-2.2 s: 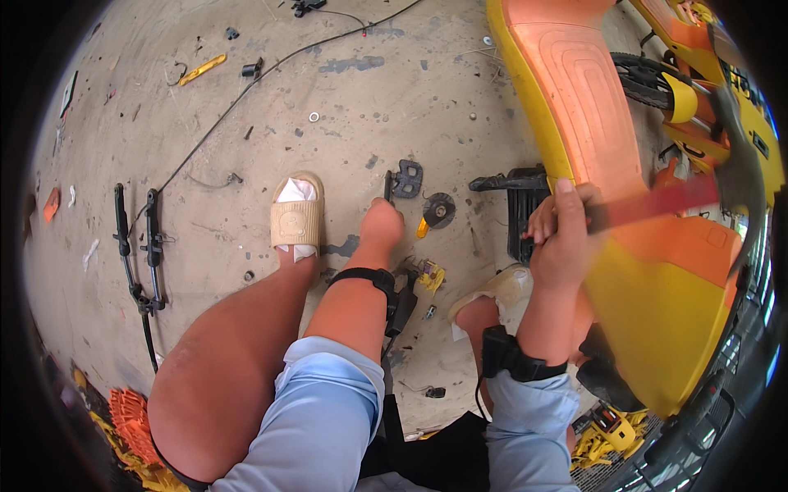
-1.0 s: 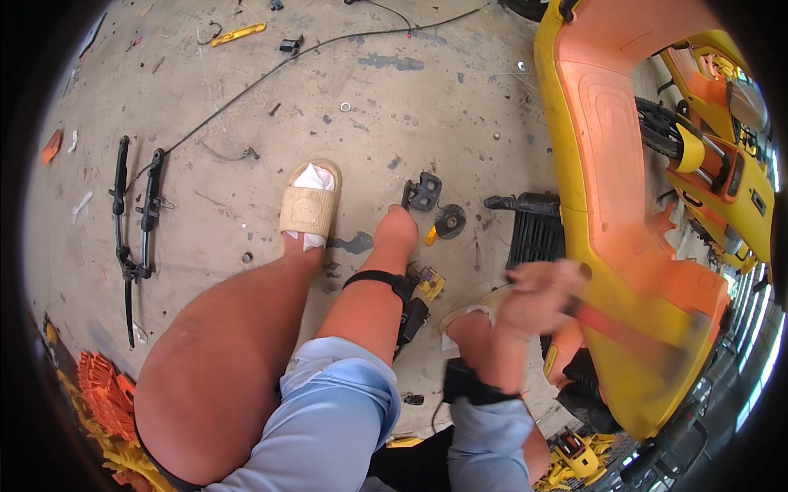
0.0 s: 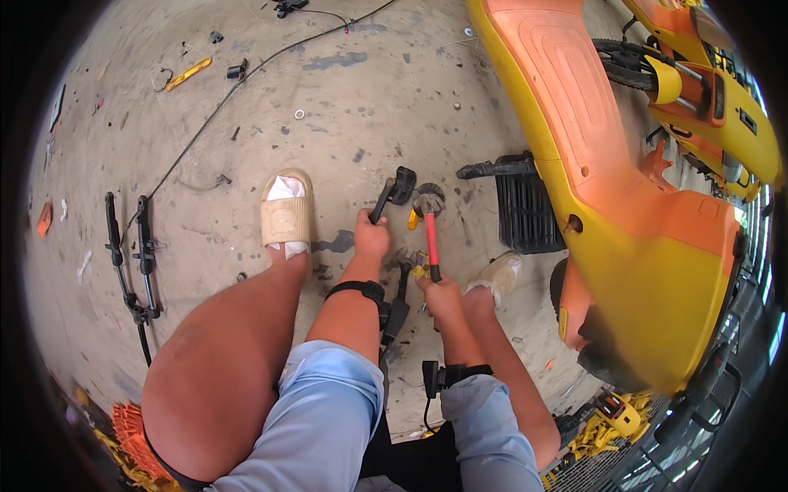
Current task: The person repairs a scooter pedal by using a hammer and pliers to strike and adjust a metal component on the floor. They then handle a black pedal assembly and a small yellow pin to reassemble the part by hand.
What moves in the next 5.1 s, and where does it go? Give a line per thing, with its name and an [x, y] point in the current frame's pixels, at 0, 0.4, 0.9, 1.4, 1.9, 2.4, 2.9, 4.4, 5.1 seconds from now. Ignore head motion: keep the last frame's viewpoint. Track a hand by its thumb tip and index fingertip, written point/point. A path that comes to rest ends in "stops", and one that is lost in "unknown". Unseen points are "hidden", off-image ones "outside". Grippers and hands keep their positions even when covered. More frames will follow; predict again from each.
red-handled claw hammer: [432, 244] [429, 235] [428, 216] [399, 197] [624, 130] [413, 181] [405, 232] [400, 179] [483, 89]
black pedal with crank arm: [395, 191] [386, 188] [385, 158] [382, 159] [381, 160] [372, 183] [355, 176] stops
left hand: [381, 214]/[374, 216] [377, 207]/[372, 219] [375, 187]/[367, 181] [367, 209]/[355, 188] [364, 213]/[347, 194] [336, 213]/[312, 209] unknown
right hand: [418, 278]/[424, 286] [410, 264]/[419, 274] [409, 240]/[416, 254] [392, 215]/[397, 230] [532, 119]/[528, 151] [394, 221]/[394, 228] [393, 253]/[399, 260] [380, 199]/[387, 213] [371, 192]/[372, 202]

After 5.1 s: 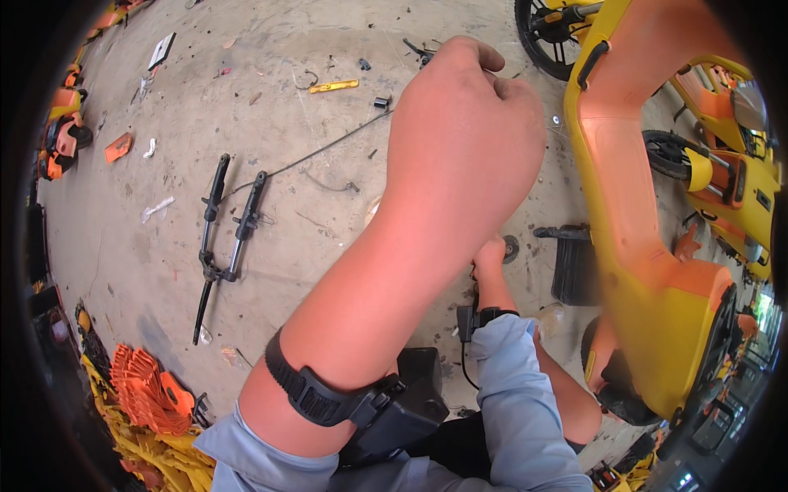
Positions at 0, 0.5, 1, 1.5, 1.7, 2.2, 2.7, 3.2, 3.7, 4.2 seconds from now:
red-handled claw hammer: [587, 183] [706, 117] [490, 206] [748, 150] [473, 230] [758, 163] [531, 212] [724, 204] [650, 137] [496, 197]
left hand: [513, 88]/[487, 71] [562, 96]/[536, 75] [520, 82]/[497, 62] [505, 46]/[475, 17] [508, 36]/outside [504, 20]/outside [490, 73]/[479, 38] [430, 40]/[420, 14] [470, 27]/[449, 1] [418, 42]/[417, 20]
right hand: [475, 230]/[473, 238] [657, 123]/[652, 151] [477, 218]/[479, 227] [679, 106]/[678, 143] [478, 219]/[480, 227] [706, 146]/[701, 167] [514, 228]/[514, 236] [649, 151]/[641, 183] [605, 154]/[609, 177] [485, 210]/[493, 215]

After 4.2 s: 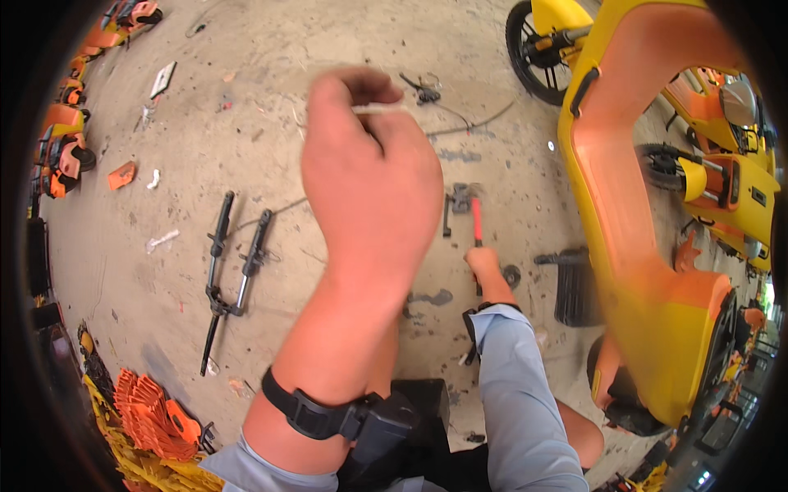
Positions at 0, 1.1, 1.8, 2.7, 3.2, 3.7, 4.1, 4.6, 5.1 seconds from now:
red-handled claw hammer: [478, 229] [486, 221] [576, 176] [705, 120] [535, 160] [612, 99] [474, 213] [609, 120] [481, 259]
left hand: [383, 113]/[381, 89] [385, 81]/[361, 50] [481, 100]/[461, 67] [462, 112]/[444, 92] [289, 104]/[278, 68] [342, 93]/[323, 66] [387, 102]/[372, 64] [393, 85]/[374, 54] [419, 106]/[405, 64]
right hand: [468, 243]/[476, 246] [471, 224]/[472, 231] [548, 201]/[552, 215] [646, 148]/[640, 136] [447, 181]/[443, 174] [566, 133]/[563, 121] [476, 219]/[478, 220] [566, 165]/[565, 160] [476, 252]/[479, 255]

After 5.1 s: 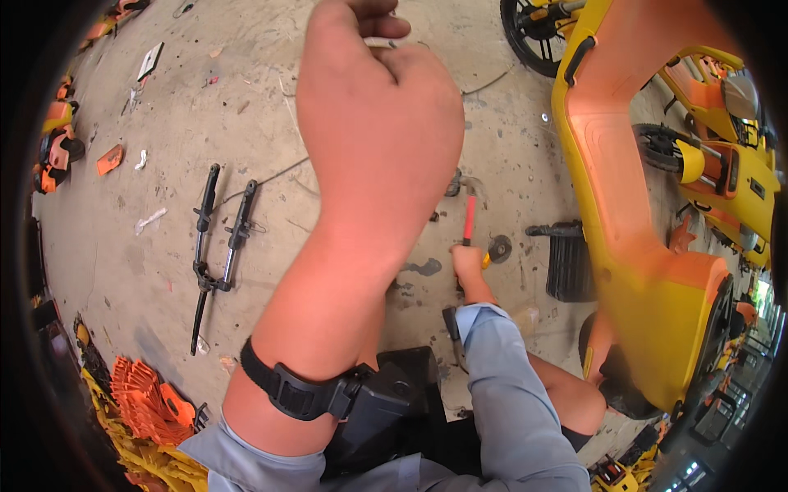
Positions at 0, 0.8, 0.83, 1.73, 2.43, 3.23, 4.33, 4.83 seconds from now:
red-handled claw hammer: [469, 228] [424, 229] [423, 213] [434, 186] [456, 161] [493, 201] [449, 225] [464, 172]
left hand: [390, 49]/[377, 11] [331, 52]/[324, 1] [315, 54]/[309, 2] [366, 42]/[360, 2] [326, 60]/[320, 31] [397, 48]/[389, 17] [417, 46]/[410, 24] [457, 50]/[447, 21]
right hand: [464, 221]/[467, 224] [421, 214]/[421, 216] [415, 208]/[413, 210] [435, 207]/[434, 213] [442, 186]/[442, 186] [487, 214]/[489, 216] [455, 240]/[458, 238] [460, 198]/[462, 196]

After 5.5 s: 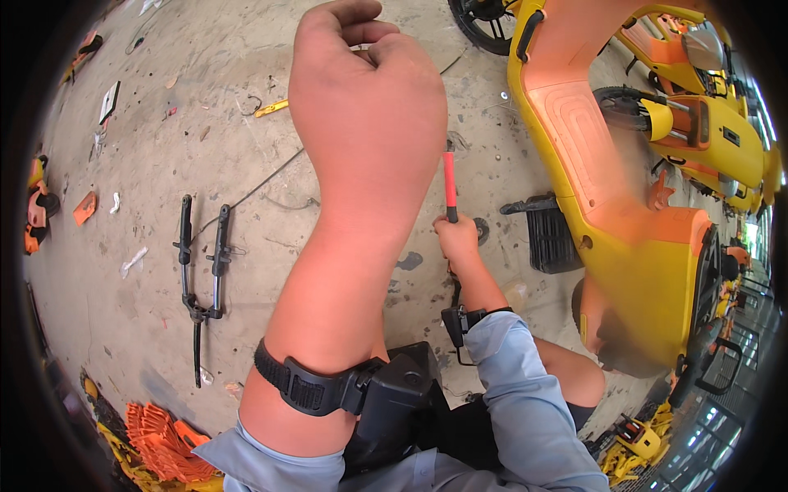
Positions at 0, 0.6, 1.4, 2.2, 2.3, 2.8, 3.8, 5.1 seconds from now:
red-handled claw hammer: [451, 192] [620, 94] [431, 152] [440, 270] [441, 263] [439, 215] [692, 84] [547, 147]
black pedal with crank arm: [430, 171] [430, 171] [394, 134] [414, 166] [416, 169] [425, 184] [511, 122] [511, 122]
left hand: [392, 41]/[380, 15] [292, 69]/[281, 38] [312, 72]/[295, 36] [424, 38]/[406, 9] [439, 41]/[424, 13] [457, 46]/[438, 20] [191, 96]/[184, 74] [456, 62]/[437, 51]
right hand: [443, 221]/[440, 222] [509, 96]/[507, 89] [431, 181]/[431, 181] [446, 294]/[447, 291] [445, 287]/[447, 285] [432, 245]/[433, 242] [544, 70]/[538, 57] [531, 186]/[532, 181]

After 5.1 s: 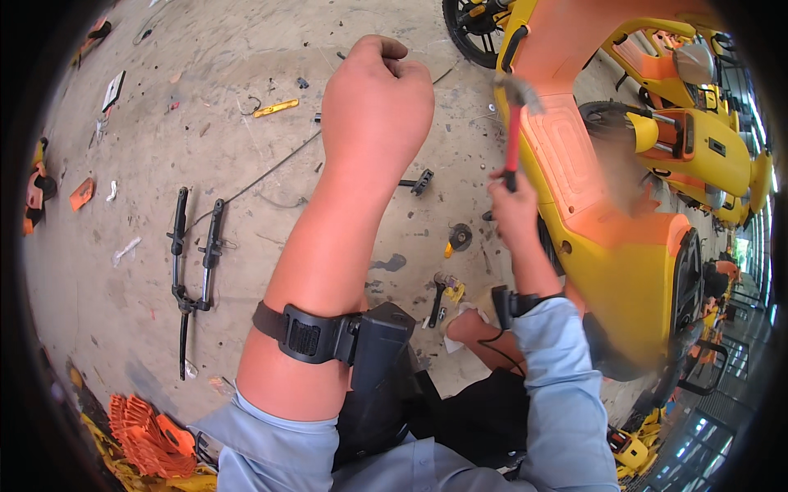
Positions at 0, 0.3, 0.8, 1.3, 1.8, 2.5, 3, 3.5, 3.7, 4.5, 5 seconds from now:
red-handled claw hammer: [512, 148] [692, 124] [463, 211] [469, 212] [485, 104] [445, 167] [418, 228] [471, 147] [561, 183] [434, 274] [446, 235]
black pedal with crank arm: [419, 183] [419, 183] [419, 183] [419, 183] [468, 100] [423, 168] [397, 208] [390, 202] stops
left hand: [415, 66]/[401, 57] [330, 73]/[320, 62] [384, 63]/[368, 48] [426, 118]/[411, 107] [427, 105]/[411, 94] [443, 105]/[425, 94] [435, 126]/[415, 115] [386, 87]/[370, 79] [338, 57]/[326, 48] [420, 105]/[401, 91] [431, 129]/[414, 114]
right hand: [496, 186]/[498, 181] [579, 108]/[574, 100] [448, 230]/[446, 227] [444, 244]/[445, 245] [475, 148]/[480, 153] [434, 219]/[438, 225] [411, 260]/[412, 260] [452, 178]/[456, 169] [484, 184]/[488, 170] [408, 294]/[409, 296] [399, 222]/[411, 231]

